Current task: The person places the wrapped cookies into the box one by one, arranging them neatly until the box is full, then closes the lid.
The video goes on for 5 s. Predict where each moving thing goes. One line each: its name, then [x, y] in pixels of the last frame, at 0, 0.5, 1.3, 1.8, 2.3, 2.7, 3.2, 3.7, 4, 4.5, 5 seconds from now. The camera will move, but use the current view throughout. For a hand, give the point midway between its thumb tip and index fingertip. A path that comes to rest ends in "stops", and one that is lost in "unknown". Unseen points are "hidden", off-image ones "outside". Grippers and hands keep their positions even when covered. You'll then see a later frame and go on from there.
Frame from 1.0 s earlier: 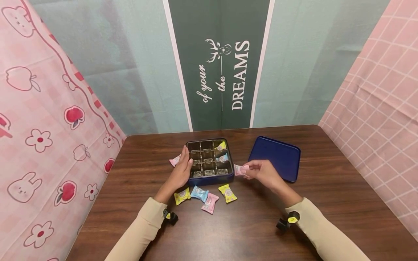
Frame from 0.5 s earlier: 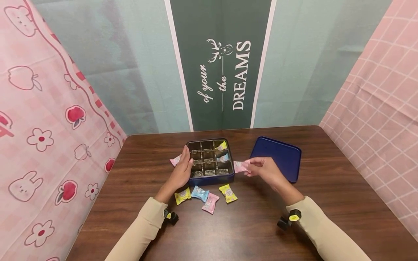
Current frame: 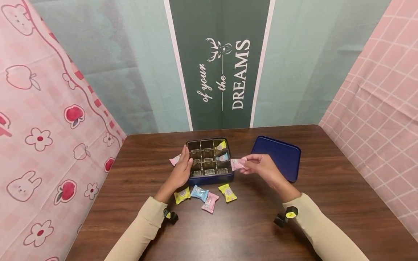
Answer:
pink wrapped cookie: [238, 164] [233, 164] [224, 167] [223, 166] [224, 166] [222, 170] stops
right hand: [246, 163] [240, 163] [231, 165] [230, 164] [230, 165] [230, 165] [234, 166] [237, 172] [237, 176] [234, 186] [231, 190]

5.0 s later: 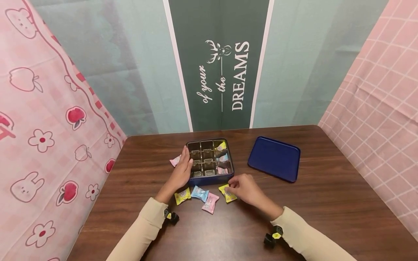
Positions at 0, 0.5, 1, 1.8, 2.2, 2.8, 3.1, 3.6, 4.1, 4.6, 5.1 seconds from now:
yellow wrapped cookie: [228, 193] [227, 193] [228, 195] [224, 191] [224, 188] [225, 183] [225, 185] [226, 188] [224, 183] [223, 172] [222, 164]
right hand: [231, 190] [228, 192] [229, 195] [229, 195] [230, 191] [232, 185] [233, 184] [233, 187] [233, 182] [233, 171] [232, 164]

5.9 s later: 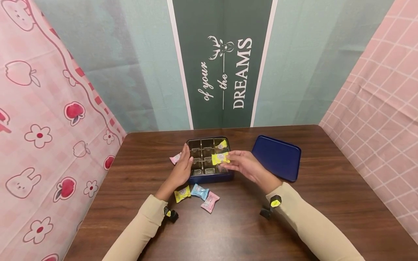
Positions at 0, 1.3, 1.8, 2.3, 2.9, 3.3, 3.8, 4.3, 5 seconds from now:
yellow wrapped cookie: [221, 158] [215, 154] [215, 152] [213, 149] [213, 146] [213, 143] [211, 141] stops
right hand: [231, 159] [224, 154] [224, 152] [223, 149] [222, 147] [222, 144] [220, 141] stops

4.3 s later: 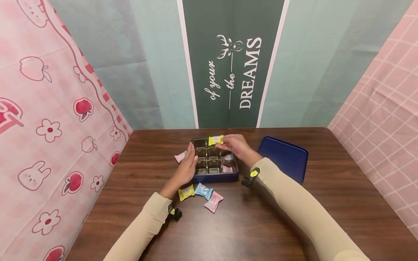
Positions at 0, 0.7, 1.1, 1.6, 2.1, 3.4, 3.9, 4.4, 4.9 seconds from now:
right hand: [225, 140] [223, 141] [222, 140] [222, 141] [224, 141] [226, 147] [226, 149] [227, 151] [224, 158]

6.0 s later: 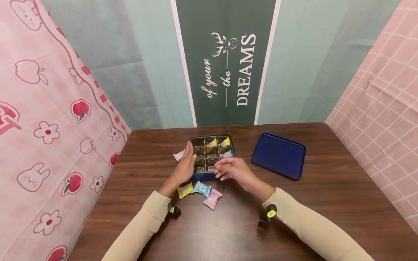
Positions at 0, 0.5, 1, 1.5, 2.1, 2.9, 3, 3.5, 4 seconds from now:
right hand: [220, 168] [217, 176] [215, 186] [215, 192] [215, 199] [217, 201] [217, 200] stops

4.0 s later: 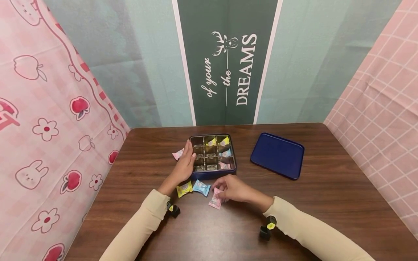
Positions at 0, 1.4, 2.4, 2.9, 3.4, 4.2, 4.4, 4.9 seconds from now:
pink wrapped cookie: [217, 198] [216, 189] [216, 171] [215, 164] stops
right hand: [218, 197] [222, 188] [222, 169] [222, 162] [221, 160] [218, 161] stops

